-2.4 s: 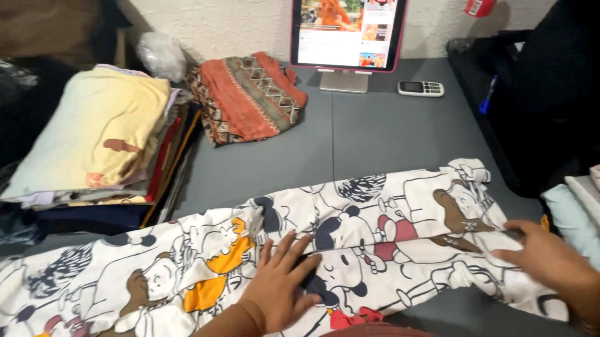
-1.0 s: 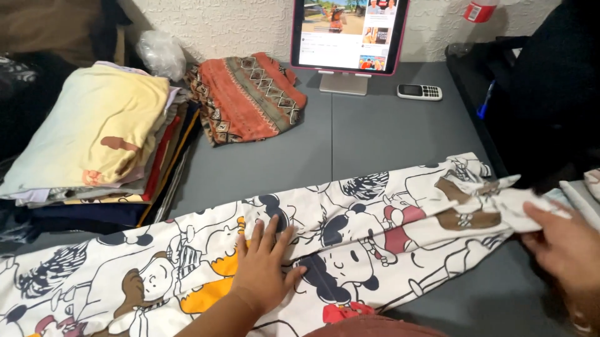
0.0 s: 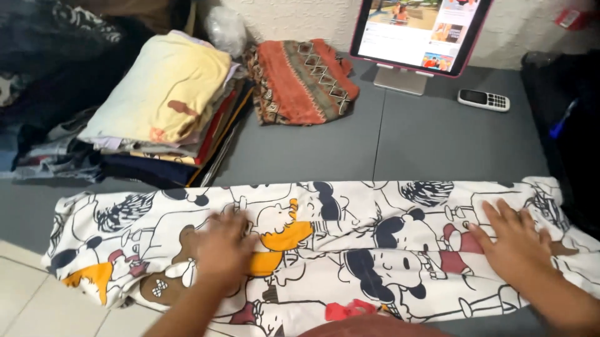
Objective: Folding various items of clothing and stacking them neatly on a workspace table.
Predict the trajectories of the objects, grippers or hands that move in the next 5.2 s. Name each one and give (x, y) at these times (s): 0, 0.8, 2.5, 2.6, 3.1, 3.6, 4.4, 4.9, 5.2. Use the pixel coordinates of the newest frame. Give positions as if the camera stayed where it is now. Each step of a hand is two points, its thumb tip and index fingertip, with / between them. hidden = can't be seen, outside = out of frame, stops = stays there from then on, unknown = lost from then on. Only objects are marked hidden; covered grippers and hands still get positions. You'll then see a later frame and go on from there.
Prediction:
white cartoon-print shirt: (309, 248) (259, 247) (267, 250) (263, 254) (218, 252) (214, 248) (313, 245) (327, 249) (362, 251)
left hand: (258, 238)/(246, 214) (36, 260)/(63, 260) (59, 260)/(88, 266) (26, 249)/(57, 246) outside outside (285, 225)/(306, 213) (211, 254)/(203, 231) (256, 256)/(244, 222)
right hand: (468, 228)/(483, 203) (319, 212)/(320, 192) (480, 249)/(484, 242) (461, 247)/(472, 234) (483, 262)/(507, 276) (488, 237)/(496, 232) (333, 211)/(312, 223) (400, 219)/(389, 216) (441, 239)/(427, 244)

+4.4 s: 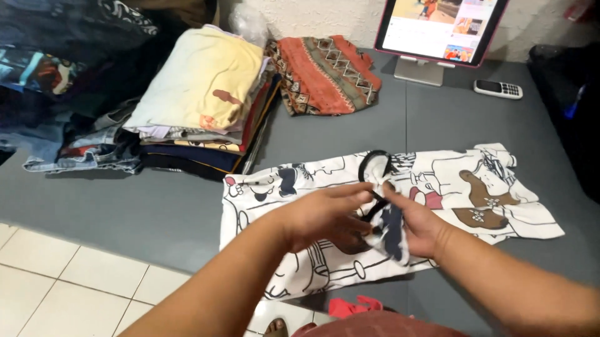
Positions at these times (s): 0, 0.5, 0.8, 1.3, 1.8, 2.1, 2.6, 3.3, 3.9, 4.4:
white cartoon-print shirt: (375, 215) (380, 223) (411, 225) (486, 203) (383, 219) (356, 209) (333, 226) (358, 229) (380, 220) (323, 223)
left hand: (359, 191)/(368, 185) (267, 233)/(255, 213) (309, 233)/(292, 203) (402, 193)/(388, 173) (196, 201)/(244, 193) (167, 216)/(175, 216) (104, 237)/(101, 234) (346, 244)/(339, 212) (379, 184)/(382, 177) (365, 205)/(362, 198)
right hand: (388, 184)/(366, 197) (450, 190)/(437, 189) (485, 210)/(470, 216) (591, 153)/(570, 151) (291, 149)/(272, 148) (465, 181)/(465, 169) (595, 209)/(587, 221) outside/(598, 180) (565, 119)/(543, 118) (454, 195)/(444, 190)

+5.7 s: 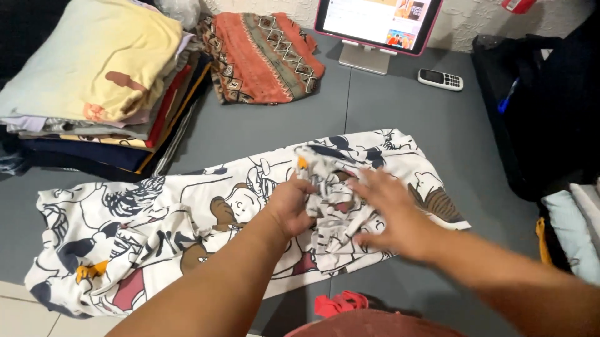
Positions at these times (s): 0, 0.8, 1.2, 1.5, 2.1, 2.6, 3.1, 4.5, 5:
white cartoon-print shirt: (253, 215) (260, 228) (270, 221) (271, 217) (256, 222) (257, 224) (269, 221) (276, 219) (337, 201)
left hand: (316, 187)/(321, 165) (265, 173)/(271, 192) (292, 169)/(269, 135) (243, 160)/(246, 155) (286, 202)/(288, 177) (298, 198)/(284, 177) (287, 177)/(277, 141) (266, 238)/(271, 220) (320, 211)/(328, 188)
right hand: (360, 231)/(356, 178) (370, 175)/(364, 165) (394, 134)/(386, 126) (385, 131)/(386, 127) (351, 169)/(352, 148) (351, 169)/(352, 146) (350, 168)/(351, 146) (397, 184)/(421, 170) (477, 138)/(470, 143)

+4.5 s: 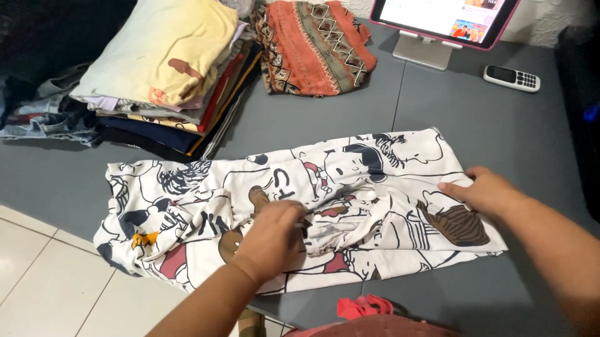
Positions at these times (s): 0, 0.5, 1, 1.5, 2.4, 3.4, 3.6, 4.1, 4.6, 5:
white cartoon-print shirt: (305, 211) (370, 198) (400, 206) (332, 209) (276, 223) (266, 227) (267, 227) (279, 232) (442, 58) (347, 209)
left hand: (294, 230)/(300, 213) (351, 208)/(362, 185) (313, 227)/(314, 190) (324, 163)/(357, 174) (203, 202)/(216, 199) (187, 199)/(198, 192) (191, 218)/(182, 208) (198, 264)/(197, 217) (272, 153)/(301, 157) (262, 187)/(274, 180)
right hand: (440, 186)/(470, 173) (547, 142)/(535, 147) (559, 156)/(551, 155) (368, 199)/(349, 180) (333, 230)/(330, 194) (326, 238)/(323, 203) (328, 235)/(330, 198) (344, 195)/(336, 203) (408, 28)/(402, 29) (300, 286)/(298, 243)

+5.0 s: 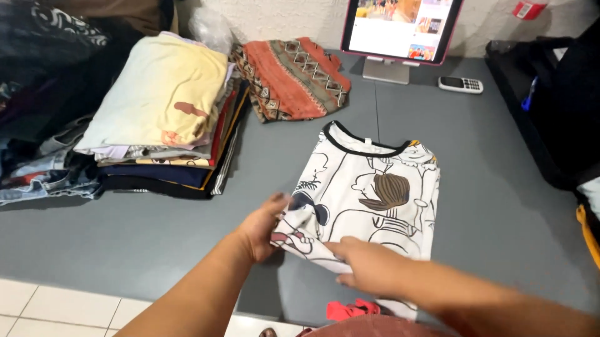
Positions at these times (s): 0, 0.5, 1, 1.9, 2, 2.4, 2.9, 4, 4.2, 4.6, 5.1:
white cartoon-print shirt: (366, 206) (353, 226) (353, 221) (348, 227) (348, 230) (348, 202) (349, 210) (354, 204) (348, 207) stops
left hand: (287, 199)/(291, 195) (263, 263)/(290, 233) (260, 257)/(274, 246) (270, 256)/(275, 255) (270, 249)/(279, 248) (295, 189)/(302, 200) (291, 200)/(279, 192) (344, 179)/(326, 175) (335, 189)/(318, 189) (326, 184)/(324, 190) (323, 178)/(318, 175)
right hand: (341, 279)/(329, 243) (393, 329)/(379, 277) (403, 290)/(405, 283) (432, 302)/(417, 287) (441, 279)/(430, 268) (422, 189)/(404, 193) (408, 222)/(411, 211) (388, 165)/(387, 157) (423, 191)/(426, 188) (405, 192)/(414, 177) (385, 195)/(402, 181)

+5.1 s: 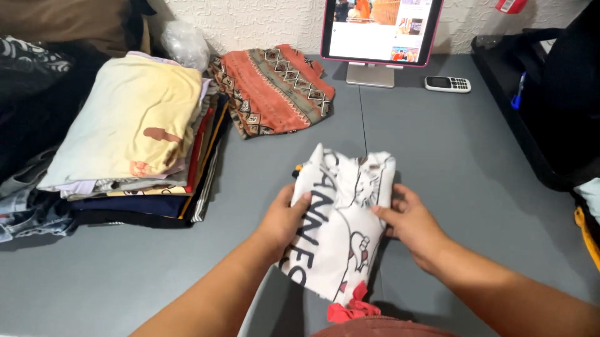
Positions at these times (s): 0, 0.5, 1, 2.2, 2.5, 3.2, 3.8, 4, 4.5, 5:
white cartoon-print shirt: (337, 223) (353, 225) (351, 238) (408, 234) (575, 265) hidden outside outside outside outside
left hand: (308, 194)/(304, 190) (331, 208)/(309, 188) (335, 222)/(342, 236) (375, 213)/(389, 207) (521, 211)/(550, 227) outside outside outside outside outside
right hand: (375, 207)/(393, 188) (378, 193)/(383, 163) (405, 214)/(408, 207) (449, 263)/(440, 242) outside unknown

